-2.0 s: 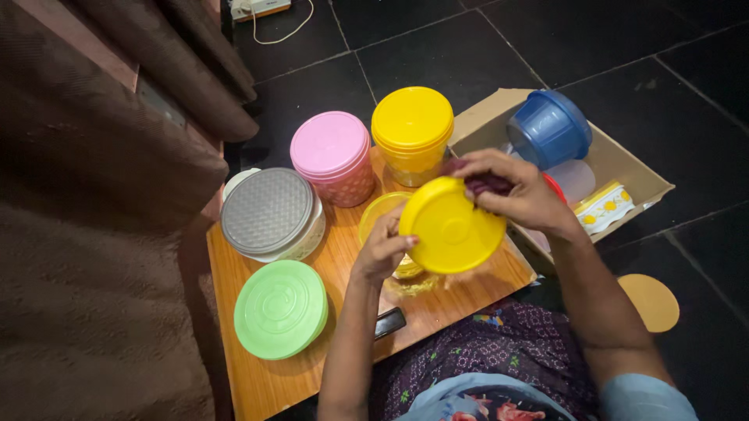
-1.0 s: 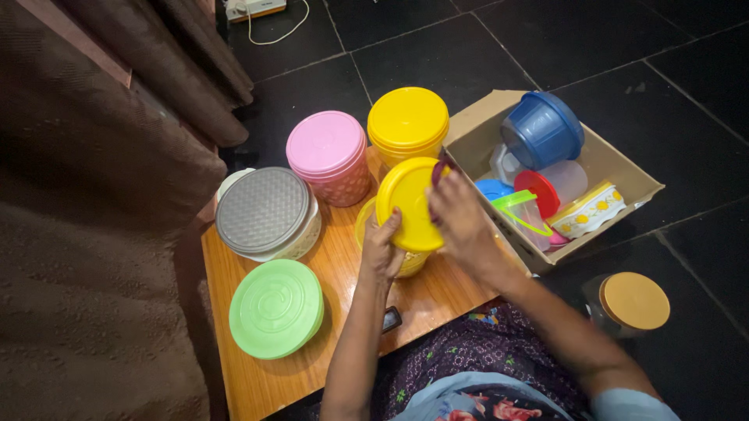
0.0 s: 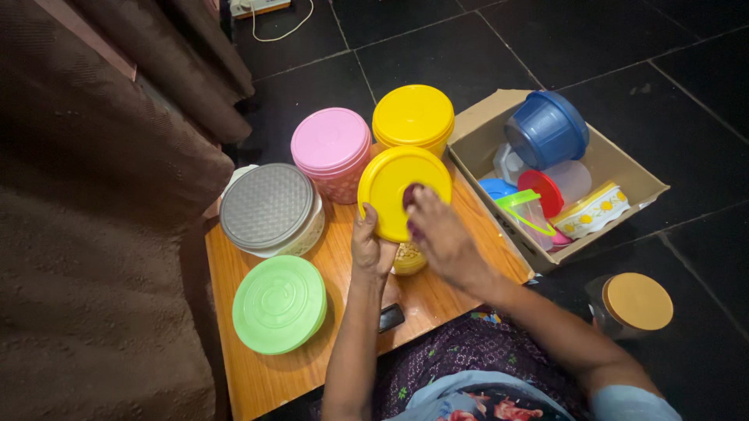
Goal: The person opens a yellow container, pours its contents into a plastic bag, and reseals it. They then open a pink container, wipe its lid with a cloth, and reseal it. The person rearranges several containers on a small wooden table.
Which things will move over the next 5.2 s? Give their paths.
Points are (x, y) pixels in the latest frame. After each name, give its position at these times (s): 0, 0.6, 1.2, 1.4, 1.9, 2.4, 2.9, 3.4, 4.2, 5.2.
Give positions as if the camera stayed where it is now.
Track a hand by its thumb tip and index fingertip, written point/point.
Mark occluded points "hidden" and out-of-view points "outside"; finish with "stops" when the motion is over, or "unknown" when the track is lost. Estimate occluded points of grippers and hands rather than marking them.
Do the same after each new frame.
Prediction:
small yellow lid: (403, 193) (404, 191) (390, 197) (401, 192) (400, 205) (397, 207) (333, 202) (349, 215) (358, 236) (358, 236)
small yellow dotted container with grains: (407, 255) (407, 255) (407, 255) (407, 255) (407, 255) (407, 255) (407, 255) (426, 238) (455, 243) (440, 232)
maroon cloth: (413, 201) (385, 204) (446, 191) (466, 191) (415, 225) (402, 171) (433, 219) (458, 258) (476, 248) (454, 246)
left hand: (366, 203)/(383, 184) (361, 204)/(383, 191) (369, 212)/(361, 189) (373, 205)/(365, 180) (367, 208)/(363, 180) (359, 209)/(366, 177) (302, 226)/(291, 204) (320, 235)/(307, 220) (438, 270)/(418, 235) (414, 239)/(403, 214)
right hand: (417, 233)/(413, 203) (389, 242)/(380, 214) (442, 178)/(439, 153) (451, 192)/(451, 162) (421, 232)/(399, 211) (410, 200)/(398, 171) (435, 251)/(424, 223) (443, 256)/(445, 239) (463, 244)/(448, 225) (420, 190)/(419, 181)

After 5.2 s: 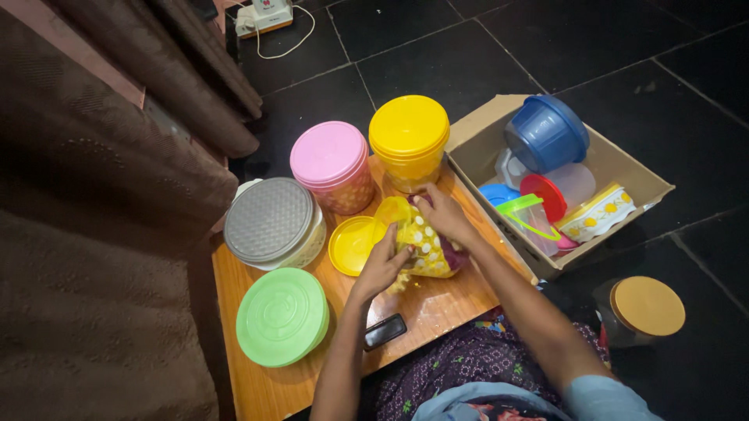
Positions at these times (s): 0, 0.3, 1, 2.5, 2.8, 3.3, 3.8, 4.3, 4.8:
small yellow dotted container with grains: (419, 242) (418, 241) (414, 243) (409, 246) (414, 249) (415, 251) (414, 261) (404, 251) (402, 244)
maroon cloth: (453, 253) (448, 232) (437, 253) (443, 265) (443, 239) (420, 213) (431, 238) (417, 224) (422, 224)
left hand: (412, 247)/(401, 222) (408, 246)/(399, 223) (412, 255)/(402, 225) (415, 259)/(410, 230) (407, 259)/(407, 230) (414, 266)/(418, 242) (418, 254)/(418, 238) (416, 267)/(420, 242) (419, 269)/(423, 250)
right hand: (416, 198)/(415, 189) (447, 236)/(445, 219) (432, 221)/(437, 207) (428, 224)/(428, 204) (444, 272)/(435, 225) (418, 223)/(422, 201) (444, 257)/(436, 229) (424, 245)/(416, 230) (434, 242)/(429, 222)

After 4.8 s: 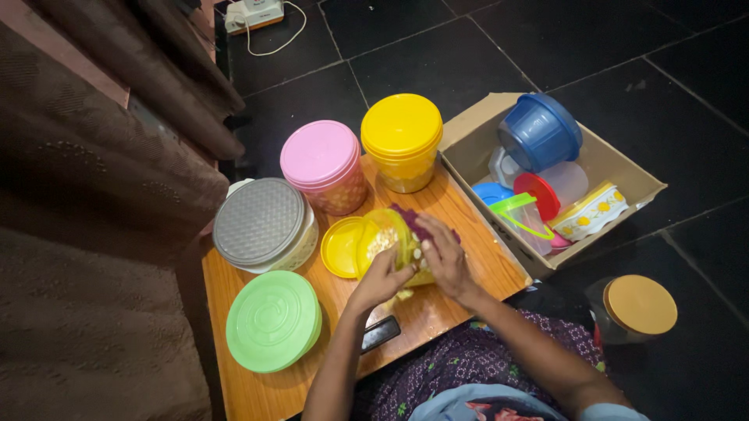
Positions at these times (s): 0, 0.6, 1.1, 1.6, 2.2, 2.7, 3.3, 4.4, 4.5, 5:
small yellow dotted container with grains: (394, 246) (403, 243) (409, 242) (404, 241) (418, 245) (415, 251) (396, 234) (402, 230) (407, 231) (411, 233)
maroon cloth: (415, 223) (445, 253) (437, 264) (422, 230) (455, 244) (414, 223) (411, 206) (457, 252) (464, 245) (469, 235)
left hand: (413, 268)/(417, 249) (408, 283)/(417, 263) (411, 282)/(413, 252) (413, 271)/(416, 247) (403, 284)/(414, 262) (415, 288)/(411, 246) (406, 265)/(402, 232) (415, 271)/(424, 236) (416, 278)/(428, 243) (384, 273)/(358, 243)
right hand: (428, 241)/(422, 221) (427, 210)/(415, 205) (436, 219)/(430, 207) (423, 220)/(415, 205) (444, 209)/(442, 200) (423, 235)/(421, 219) (424, 233)/(418, 217) (458, 236)/(451, 231) (464, 233)/(457, 222) (462, 245)/(459, 205)

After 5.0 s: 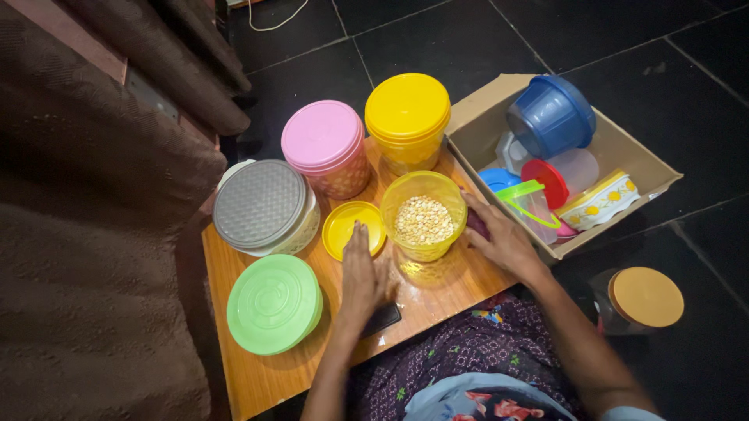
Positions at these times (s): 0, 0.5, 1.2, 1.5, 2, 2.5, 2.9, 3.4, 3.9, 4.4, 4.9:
small yellow lid: (353, 229) (363, 237) (413, 255) (432, 210) (425, 201) stops
small yellow dotted container with grains: (424, 218) (424, 218) (424, 218) (424, 218) (424, 218) (422, 234) (422, 231) (421, 235) (419, 243) (420, 246) (417, 238)
maroon cloth: (476, 222) (491, 229) (495, 278) (487, 252) (483, 238) (482, 230) (485, 228) (480, 227) (479, 226) (480, 218) (458, 261)
left hand: (388, 258)/(362, 226) (374, 272)/(375, 269) (386, 272)/(380, 258) (398, 199)/(385, 190) (395, 187)/(388, 179) (395, 185)/(403, 176) (397, 184)/(404, 173) (396, 186)/(404, 173) (395, 186)/(403, 173) (407, 170)/(398, 166) (410, 167)/(406, 164)
right hand: (468, 232)/(468, 191) (480, 226)/(484, 212) (483, 265)/(468, 233) (474, 214)/(476, 217) (461, 195)/(473, 214) (457, 189)/(473, 202) (458, 183)/(457, 196) (458, 183)/(452, 193) (456, 186)/(453, 195) (449, 181)/(450, 194) (439, 258)/(442, 208)

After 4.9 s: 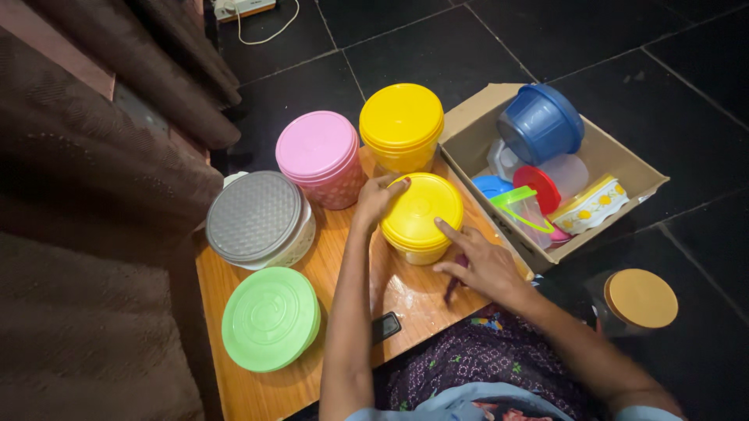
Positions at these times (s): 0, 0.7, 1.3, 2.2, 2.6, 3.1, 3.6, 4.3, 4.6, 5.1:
small yellow lid: (421, 210) (421, 210) (408, 216) (388, 219) (355, 226) stops
small yellow dotted container with grains: (419, 254) (419, 255) (407, 261) (391, 260) (383, 259) (373, 257) stops
maroon cloth: (456, 275) (452, 251) (440, 253) (443, 252) (378, 244) (314, 236) (307, 218) (296, 191) (276, 160) (226, 227)
pink lidded container: (321, 158) (321, 158) (321, 158) (321, 158) (321, 158) (321, 158) (321, 158) (300, 181) (269, 153) (161, 235)
white container with grey lid: (260, 221) (260, 221) (260, 221) (260, 221) (260, 221) (247, 230) (229, 260) (251, 269) stops
left hand: (407, 181)/(403, 177) (398, 181)/(398, 179) (366, 226)/(380, 231) (362, 237)/(369, 230) (374, 239)/(372, 235) (369, 236)/(374, 231) (368, 236)/(370, 233) (367, 232)/(371, 227) (366, 232)/(371, 227) (381, 241)/(371, 232)
right hand: (438, 272)/(439, 221) (433, 258)/(445, 214) (425, 259)/(438, 211) (434, 262)/(431, 215) (327, 247)/(305, 229) (278, 265)/(255, 244) (288, 252)/(269, 238) (295, 188)/(286, 173) (261, 163)/(252, 155) (180, 266)/(171, 257)

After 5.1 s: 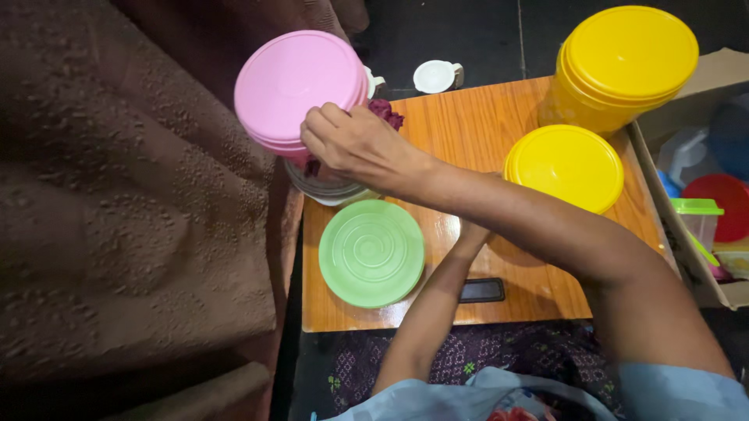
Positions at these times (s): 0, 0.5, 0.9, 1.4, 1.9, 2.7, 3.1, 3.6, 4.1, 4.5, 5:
small yellow lid: (565, 168) (565, 168) (554, 155) (511, 90) (519, 73) stops
small yellow dotted container with grains: (530, 218) (530, 218) (527, 200) (495, 142) (507, 126) stops
maroon cloth: (377, 117) (558, 161) (567, 222) (524, 157) (531, 151) (576, 181) (576, 181) (576, 181) (473, 158) (452, 160) (416, 165)
pink lidded container: (302, 99) (305, 106) (305, 106) (305, 106) (305, 106) (305, 106) (305, 106) (305, 106) (305, 106) (302, 94) (361, 97)
left hand: (507, 195)/(497, 180) (494, 182)/(499, 177) (471, 179)/(474, 167) (478, 177)/(470, 158) (493, 182)/(484, 161) (515, 184)/(496, 155) (513, 186)/(496, 154) (508, 184)/(491, 152) (498, 181)/(492, 173) (492, 176)/(490, 166) (495, 176)/(491, 164)
right hand: (321, 143)/(317, 129) (556, 166)/(588, 155) (563, 217)/(579, 158) (508, 148)/(530, 90) (532, 156)/(564, 113) (593, 156)/(624, 125) (594, 157)/(613, 145) (588, 160)/(608, 143) (484, 147)/(499, 146) (336, 154)/(313, 106) (417, 128)/(409, 87)

